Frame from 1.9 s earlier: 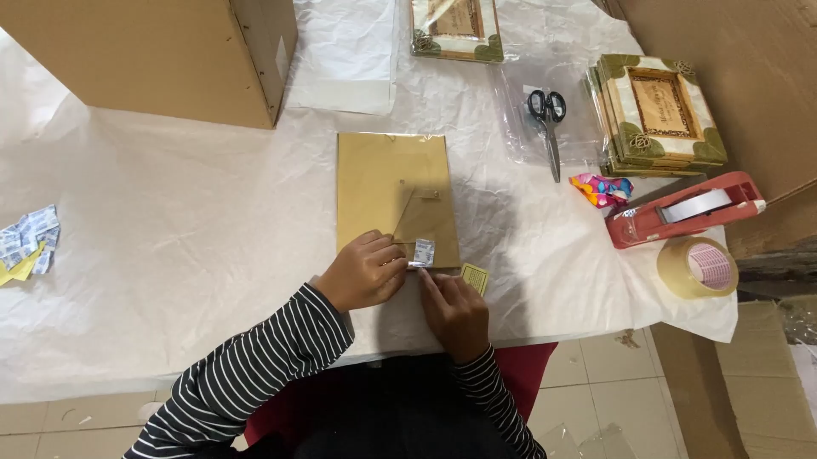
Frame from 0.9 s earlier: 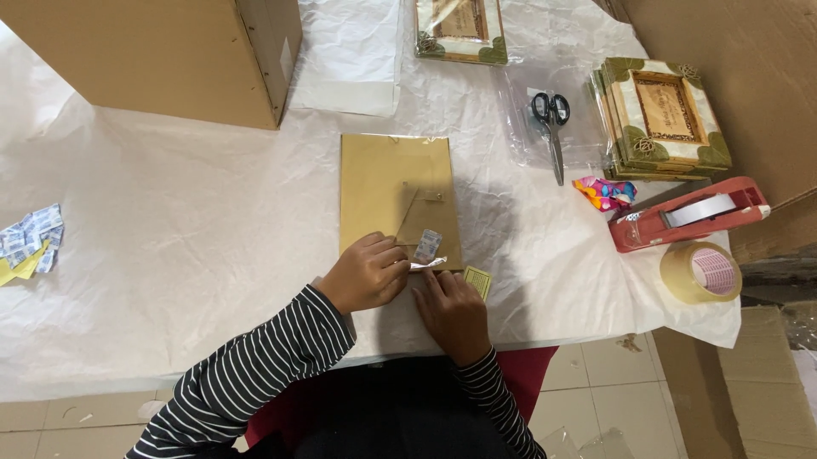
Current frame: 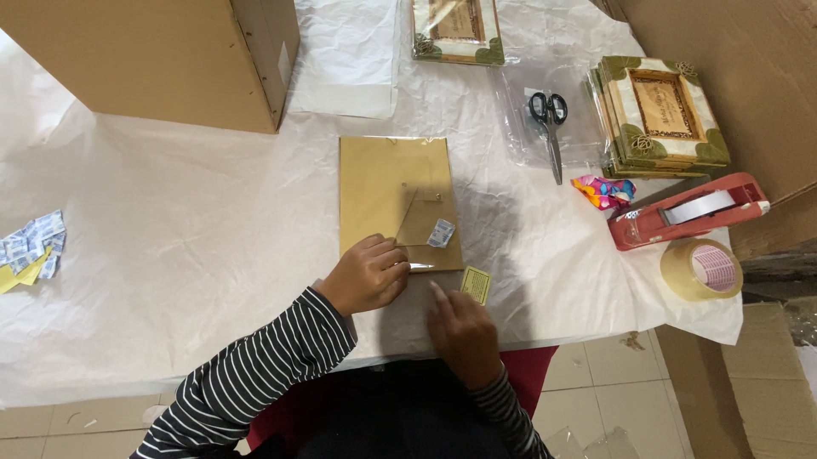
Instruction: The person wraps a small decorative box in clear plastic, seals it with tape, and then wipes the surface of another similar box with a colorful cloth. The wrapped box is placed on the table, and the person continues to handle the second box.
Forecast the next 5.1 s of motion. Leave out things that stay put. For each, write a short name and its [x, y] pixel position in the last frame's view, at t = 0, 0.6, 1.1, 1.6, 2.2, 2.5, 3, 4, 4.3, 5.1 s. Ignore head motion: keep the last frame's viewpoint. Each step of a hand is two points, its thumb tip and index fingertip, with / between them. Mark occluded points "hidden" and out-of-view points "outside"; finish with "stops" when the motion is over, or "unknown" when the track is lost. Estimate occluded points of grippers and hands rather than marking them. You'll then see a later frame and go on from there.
small yellow label card: [475, 284] [462, 308] [438, 316] [421, 292] [422, 267] [420, 256] [418, 237] [419, 230] stops
right hand: [430, 307]/[432, 283] [446, 348]/[463, 310] [446, 335]/[444, 323] [426, 315]/[425, 309] [428, 289]/[428, 289] [428, 281]/[424, 275] [430, 282]/[427, 269] [420, 302]/[418, 279] [438, 282]/[445, 262] [454, 276]/[453, 249]

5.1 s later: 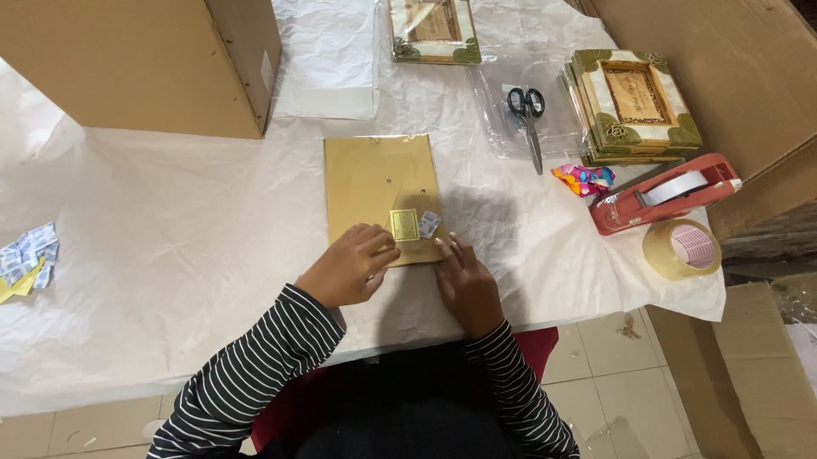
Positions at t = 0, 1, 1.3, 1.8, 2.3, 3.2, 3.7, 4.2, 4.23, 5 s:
photo frame in clear plastic sleeve: [382, 199] [380, 215] [391, 210] [405, 205] [408, 211] [398, 189] [395, 180] [402, 176] stops
white silica gel packet: [429, 223] [425, 239] [440, 222] hidden hidden hidden hidden hidden hidden hidden
left hand: [385, 271]/[396, 257] [330, 282]/[333, 248] [336, 257]/[333, 241] [323, 182]/[329, 171] [383, 183]/[369, 159] [392, 153]/[392, 155] [391, 146]/[392, 156] [387, 137]/[391, 147] [387, 137]/[390, 147] [395, 143]/[388, 159]
right hand: [439, 268]/[437, 241] [425, 297]/[425, 264] [443, 266]/[441, 247] [481, 200]/[481, 200] [476, 172]/[472, 157] [432, 150]/[429, 148] [433, 141]/[425, 144] [432, 135]/[423, 137] [432, 135]/[423, 138] [430, 145]/[428, 146]

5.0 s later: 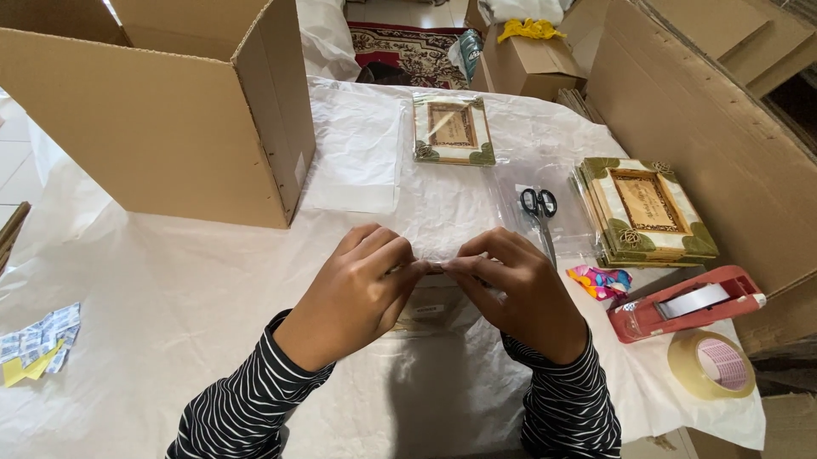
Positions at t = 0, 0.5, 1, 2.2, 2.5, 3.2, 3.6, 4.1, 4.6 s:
photo frame in clear plastic sleeve: [430, 300] [433, 302] [433, 302] [415, 300] [420, 301] [433, 301] [439, 298] [436, 302] [456, 298]
left hand: [420, 269]/[412, 280] [420, 270]/[412, 280] [421, 268]/[416, 278] [388, 278]/[389, 275] [409, 277]/[408, 264] [421, 266]/[420, 274] [429, 262]/[421, 270] [426, 276]/[414, 289] [423, 285]/[431, 271]
right hand: [453, 267]/[451, 269] [450, 269]/[448, 265] [448, 272]/[446, 267] [451, 269]/[450, 270] [452, 268]/[450, 270] [453, 262]/[449, 263] [454, 263]/[452, 264] [455, 273]/[453, 282] [530, 285]/[537, 260]

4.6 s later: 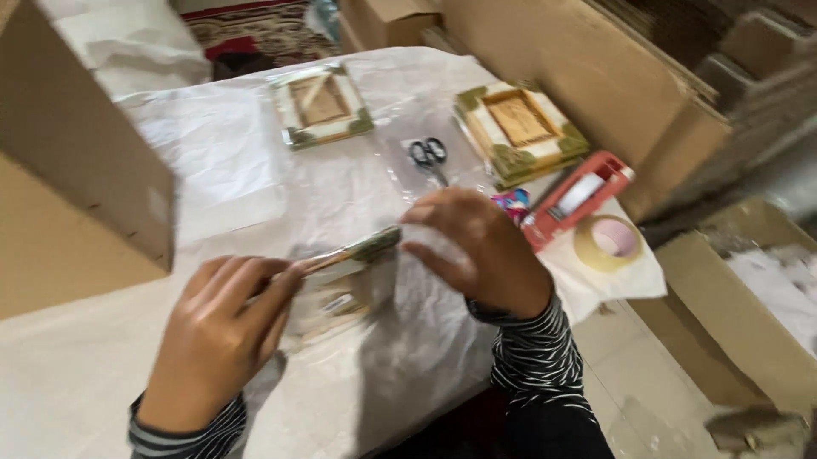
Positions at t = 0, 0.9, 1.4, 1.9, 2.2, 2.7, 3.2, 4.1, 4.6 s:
left hand: [294, 288]/[298, 270] [290, 270]/[288, 255] [287, 281]/[292, 266] [285, 281]/[288, 268] [284, 281]/[288, 268] [286, 279]/[289, 266] [286, 289]/[289, 276] [284, 289]/[294, 269] [286, 288]/[297, 269]
right hand: [405, 244]/[403, 218] [556, 212]/[558, 220] [553, 211]/[556, 212] [571, 201]/[569, 205] [568, 200]/[568, 216] [568, 204]/[565, 208] [572, 208]/[575, 210] [541, 215]/[540, 221] [537, 222]/[532, 229]

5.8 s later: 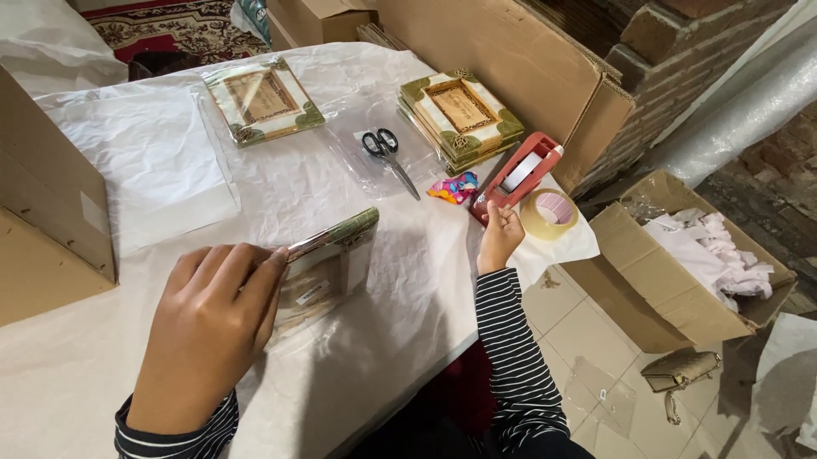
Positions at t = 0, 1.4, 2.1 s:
right hand: [493, 201]/[493, 214] [492, 227]/[480, 218] [492, 191]/[502, 205]

